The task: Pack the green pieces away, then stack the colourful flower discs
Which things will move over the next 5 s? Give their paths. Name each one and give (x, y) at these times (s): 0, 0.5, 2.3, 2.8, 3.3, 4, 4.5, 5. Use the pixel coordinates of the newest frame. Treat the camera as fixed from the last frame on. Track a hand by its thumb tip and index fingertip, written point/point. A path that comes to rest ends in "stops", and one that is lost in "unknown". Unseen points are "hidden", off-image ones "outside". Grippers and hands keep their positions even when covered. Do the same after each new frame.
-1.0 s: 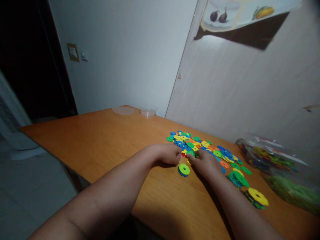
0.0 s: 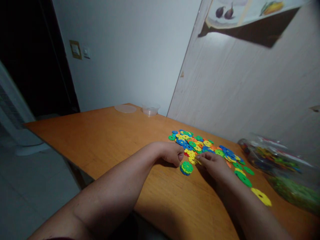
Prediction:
yellow flower disc: hidden hidden (195, 161) (197, 161) (188, 167) stops
left hand: (175, 167)/(177, 163) (175, 166)/(177, 163) (180, 174)/(180, 163) (181, 176)/(180, 163) (181, 176)/(180, 163) (184, 177)/(181, 164) (185, 179)/(183, 166) (185, 179)/(183, 167)
right hand: (195, 156)/(198, 161) (189, 154)/(195, 160) (193, 164)/(196, 164) (197, 155)/(203, 162) (202, 156)/(205, 160) (200, 163)/(203, 164) (200, 164)/(203, 166) (199, 167)/(204, 166)

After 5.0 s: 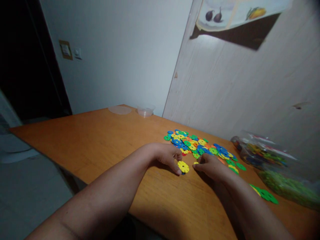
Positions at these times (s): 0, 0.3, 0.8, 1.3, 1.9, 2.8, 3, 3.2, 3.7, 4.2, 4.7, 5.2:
yellow flower disc: (196, 164) (195, 170) (194, 168) (193, 172) (192, 172) (183, 166) (184, 166) (184, 166) (184, 166) (184, 166) hidden hidden
blue flower disc: hidden hidden hidden hidden hidden hidden (210, 178) (207, 177) (203, 174) (190, 166) (184, 166) (183, 165)
left hand: (181, 179)/(179, 167) (180, 178)/(178, 167) (180, 178)/(178, 167) (181, 177)/(178, 168) (180, 177)/(179, 167) (178, 175)/(179, 166) (178, 174)/(179, 165) (175, 172)/(178, 166) (176, 172)/(179, 166) (176, 175)/(177, 166) (182, 174)/(179, 164) (182, 147)/(176, 146)
right hand: (195, 166)/(199, 165) (192, 166)/(199, 166) (195, 170)/(198, 167) (193, 171)/(196, 169) (195, 179)/(196, 172) (187, 166)/(190, 165) (195, 162)/(198, 162) (207, 175)/(210, 172) (202, 177)/(204, 173) (191, 159)/(195, 166) (189, 155)/(193, 161) (232, 147)/(227, 149)

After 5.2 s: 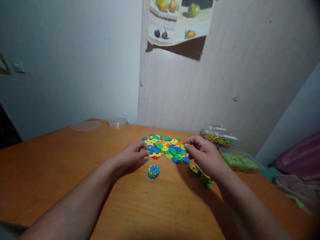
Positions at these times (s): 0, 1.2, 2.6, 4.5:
short stack of discs with yellow top: (194, 169) (194, 169) (196, 168) (192, 180)
left hand: (151, 153)/(147, 154) (196, 159)/(194, 159) (195, 176)/(195, 166) (190, 187)/(189, 180)
right hand: (185, 144)/(184, 147) (208, 175)/(205, 172) unknown

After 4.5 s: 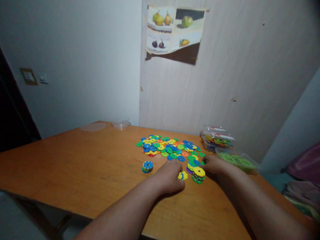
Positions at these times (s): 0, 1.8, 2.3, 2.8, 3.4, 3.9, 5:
tall stack of large discs with yellow top: (198, 175) (198, 175) (198, 175) (198, 175) (199, 175) (200, 175) (191, 152)
pile of colourful flower discs: (169, 147) hidden (153, 147) stops

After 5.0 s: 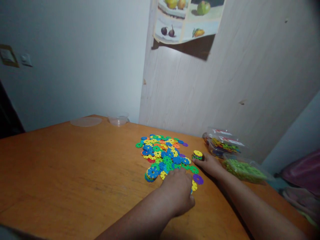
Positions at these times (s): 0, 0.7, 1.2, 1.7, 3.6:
short stack of discs with yellow top: hidden (200, 202) (204, 201) (206, 202) (203, 167)
left hand: (192, 197)/(190, 187) (200, 212)/(202, 196) (209, 216)/(207, 191) (197, 199)/(201, 196) (186, 164)/(188, 164)
right hand: (193, 160)/(199, 162) (210, 173)/(211, 173) (205, 211)/(206, 204) (205, 211)/(199, 196) (205, 169)/(207, 173)

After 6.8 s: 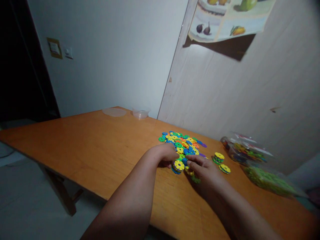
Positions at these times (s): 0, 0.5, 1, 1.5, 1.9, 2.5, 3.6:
green flower disc: hidden (215, 167) (214, 173) (214, 178) (204, 171) (201, 174) hidden
right hand: (188, 161)/(185, 159) (212, 171)/(211, 173) (211, 176)/(215, 178) (215, 181)/(218, 180) (203, 171)/(208, 174) (199, 176)/(207, 177) (207, 173)/(213, 172)

